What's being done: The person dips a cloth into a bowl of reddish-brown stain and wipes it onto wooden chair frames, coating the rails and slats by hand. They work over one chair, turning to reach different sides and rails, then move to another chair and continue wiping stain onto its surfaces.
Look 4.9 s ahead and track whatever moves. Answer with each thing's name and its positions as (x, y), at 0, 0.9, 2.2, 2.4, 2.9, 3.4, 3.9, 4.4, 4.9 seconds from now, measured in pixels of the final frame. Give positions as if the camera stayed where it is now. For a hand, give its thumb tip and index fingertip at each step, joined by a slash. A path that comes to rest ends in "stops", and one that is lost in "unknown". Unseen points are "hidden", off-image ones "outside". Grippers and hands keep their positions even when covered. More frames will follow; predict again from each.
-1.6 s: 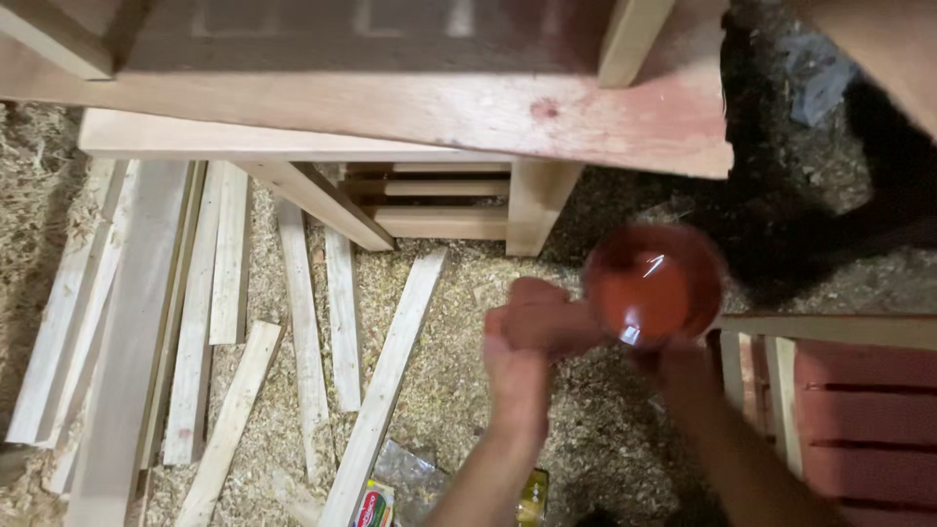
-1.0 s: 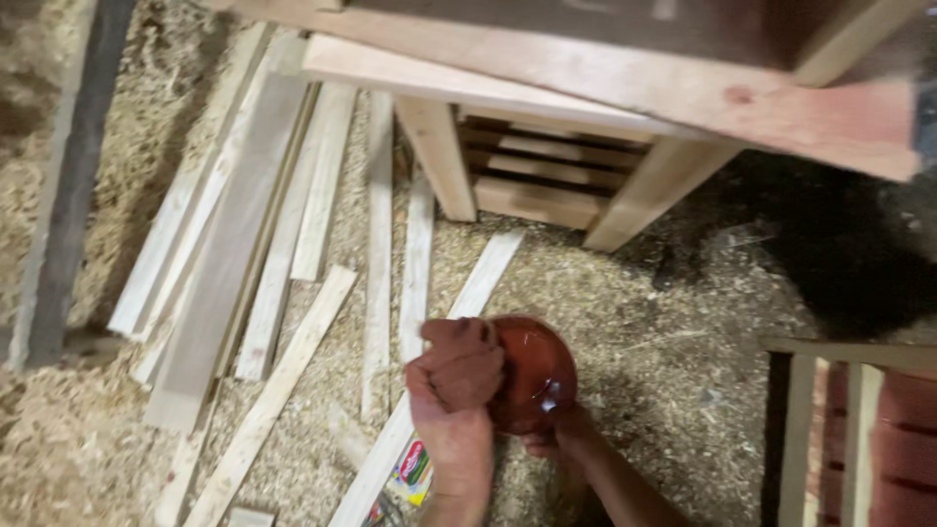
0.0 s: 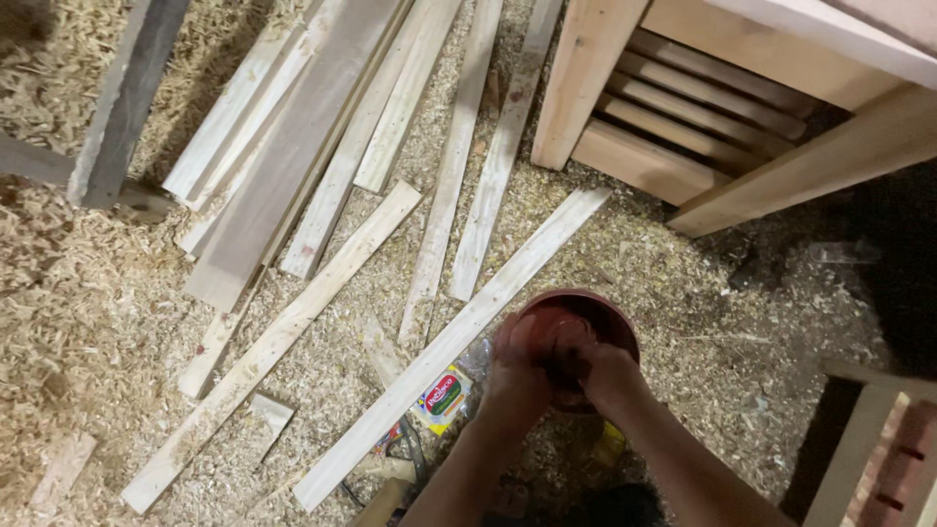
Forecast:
stain-soaked reddish-brown cloth: (562, 343) (580, 321) (611, 347) (605, 342) (601, 350) (596, 350) (596, 349) (591, 350) (586, 342)
left hand: (548, 360)/(536, 314) (587, 369)/(542, 294) (601, 335)/(597, 311) (598, 327)/(560, 286) (576, 307)/(569, 298) (562, 308)/(568, 317) (578, 305)/(571, 310) (562, 319)/(569, 319) (599, 338)/(604, 343)
right hand: (576, 363)/(568, 349) (593, 339)/(590, 325) (599, 364)/(593, 350) (624, 310)/(603, 323) (635, 312)/(601, 324) (609, 327)/(610, 321) (612, 310)/(596, 309) (593, 318)/(600, 317) (580, 323)/(589, 327)

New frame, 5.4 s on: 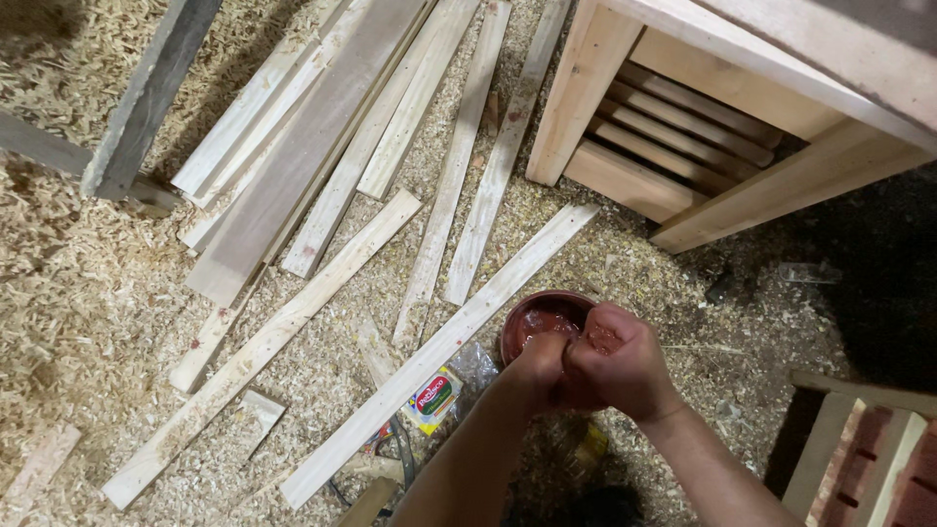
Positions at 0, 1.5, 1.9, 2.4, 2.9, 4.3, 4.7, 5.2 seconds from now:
stain-soaked reddish-brown cloth: (589, 359) (688, 287) (856, 295) outside hidden hidden hidden hidden
left hand: (594, 372)/(597, 375) (780, 281)/(768, 250) outside outside unknown
right hand: (576, 343)/(581, 345) (734, 302)/(718, 268) (894, 288)/(855, 230) unknown

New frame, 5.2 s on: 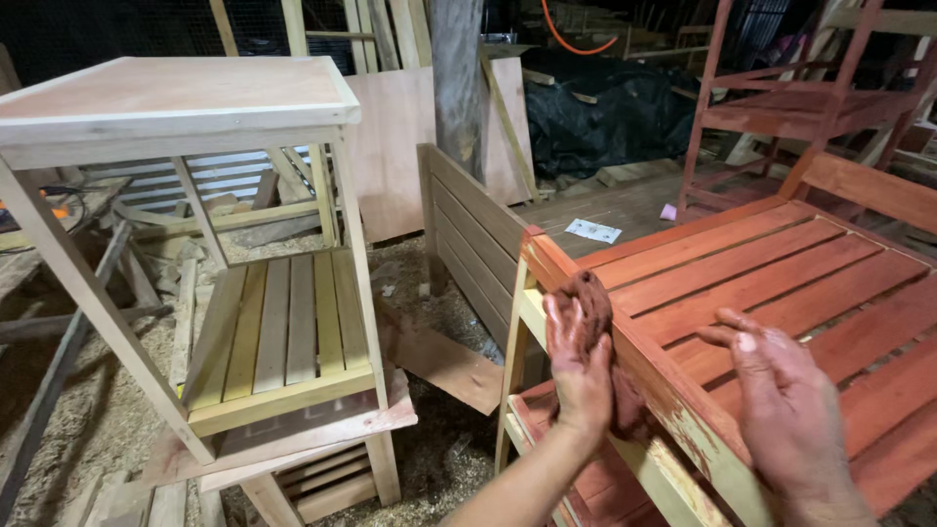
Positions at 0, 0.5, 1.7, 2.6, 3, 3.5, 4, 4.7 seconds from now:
stain-soaked reddish-brown cloth: (606, 340) (555, 296) (694, 239) (694, 189) (867, 245) outside (730, 181) (908, 274)
left hand: (604, 337)/(566, 294) (546, 273)/(519, 247) (698, 203)/(689, 167) (703, 163)/(706, 135) (892, 280)/outside (910, 363)/outside (729, 211)/(756, 155) (856, 299)/(923, 277)
right hand: (743, 338)/(708, 333) (724, 361)/(695, 344) outside outside outside outside outside outside

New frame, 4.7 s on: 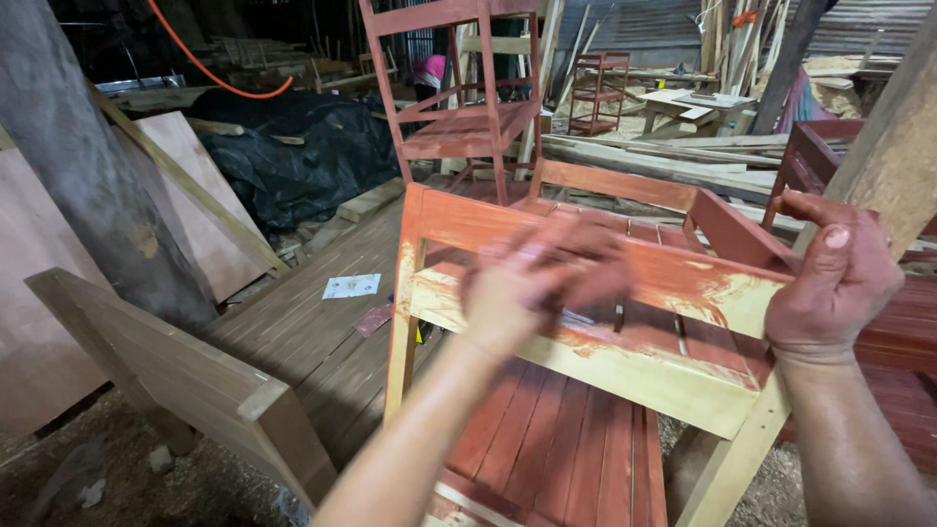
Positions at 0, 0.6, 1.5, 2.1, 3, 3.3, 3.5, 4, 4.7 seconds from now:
stain-soaked reddish-brown cloth: (574, 269) (569, 263) (782, 316) (459, 236) (670, 289) (519, 238) (461, 227) (430, 263) (409, 322)
left hand: (554, 299)/(583, 270) (571, 291)/(593, 266) (750, 354)/(798, 337) (452, 260)/(473, 223) (624, 311)/(672, 295) (495, 268)/(528, 239) (439, 252)/(467, 217) (415, 242)/(397, 223) (400, 223)/(395, 241)
right hand: (836, 227)/(790, 205) (843, 204)/(777, 203) (876, 342)/(840, 307) (867, 330)/(811, 295) (807, 310)/(820, 294) (799, 306)/(816, 288) (781, 305)/(812, 283) (696, 318)/(704, 314) (716, 309)/(715, 305)

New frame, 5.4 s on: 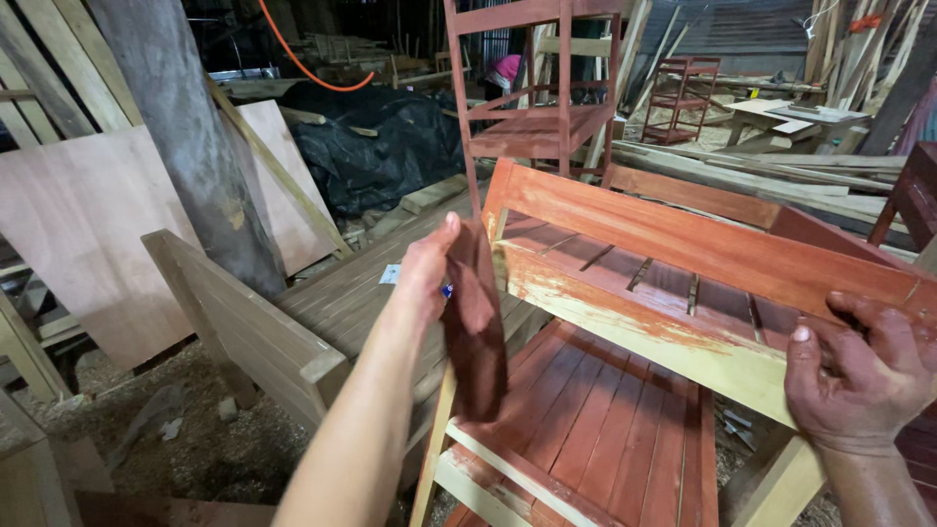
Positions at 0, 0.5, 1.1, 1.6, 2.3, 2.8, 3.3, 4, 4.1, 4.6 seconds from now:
stain-soaked reddish-brown cloth: (474, 322) (493, 285) (473, 269) (467, 275) (462, 312) (483, 336) (487, 330) (464, 324) (465, 318) (473, 330)
left hand: (458, 217)/(473, 231) (492, 269)/(500, 244) (489, 261)/(493, 245) (491, 253)/(485, 245) (487, 250)/(485, 241) (500, 259)/(499, 244) (499, 262)/(497, 249) (480, 257)/(485, 245) (489, 253)/(492, 243) (488, 258)/(489, 245)
right hand: (818, 342)/(815, 340) (808, 343)/(807, 341) (791, 345)/(793, 345) (757, 351)/(764, 346) (761, 350)/(768, 344) (777, 333)/(788, 328) (776, 334)/(786, 327) (779, 345)/(780, 338) (778, 342)/(780, 335) (780, 337)/(786, 334)

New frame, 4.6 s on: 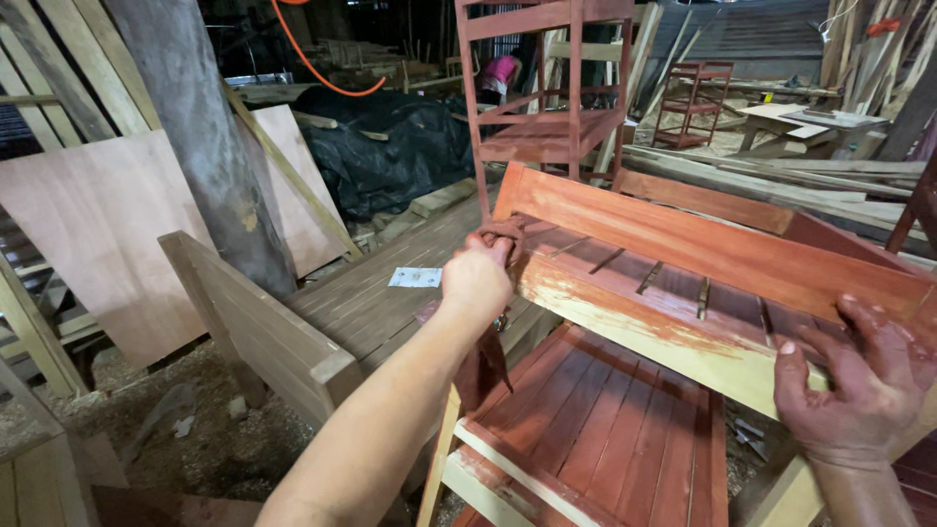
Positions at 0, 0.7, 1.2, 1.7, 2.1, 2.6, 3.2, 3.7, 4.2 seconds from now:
stain-soaked reddish-brown cloth: (483, 337) (497, 358) (588, 385) (787, 435) (665, 387) (682, 387) (784, 426) (786, 431) (815, 377)
left hand: (499, 265)/(500, 252) (513, 268)/(507, 250) (614, 320)/(606, 307) (810, 410)/(799, 391) (689, 361)/(687, 349) (697, 349)/(694, 339) (804, 395)/(796, 387) (817, 390)/(807, 372) (810, 420)/(809, 377)
right hand: (797, 350)/(804, 347) (786, 348)/(793, 342) (842, 352)/(837, 315) (879, 346)/(848, 309) (871, 359)/(844, 326) (914, 325)/outside (915, 330)/outside (902, 337)/outside (904, 332)/outside

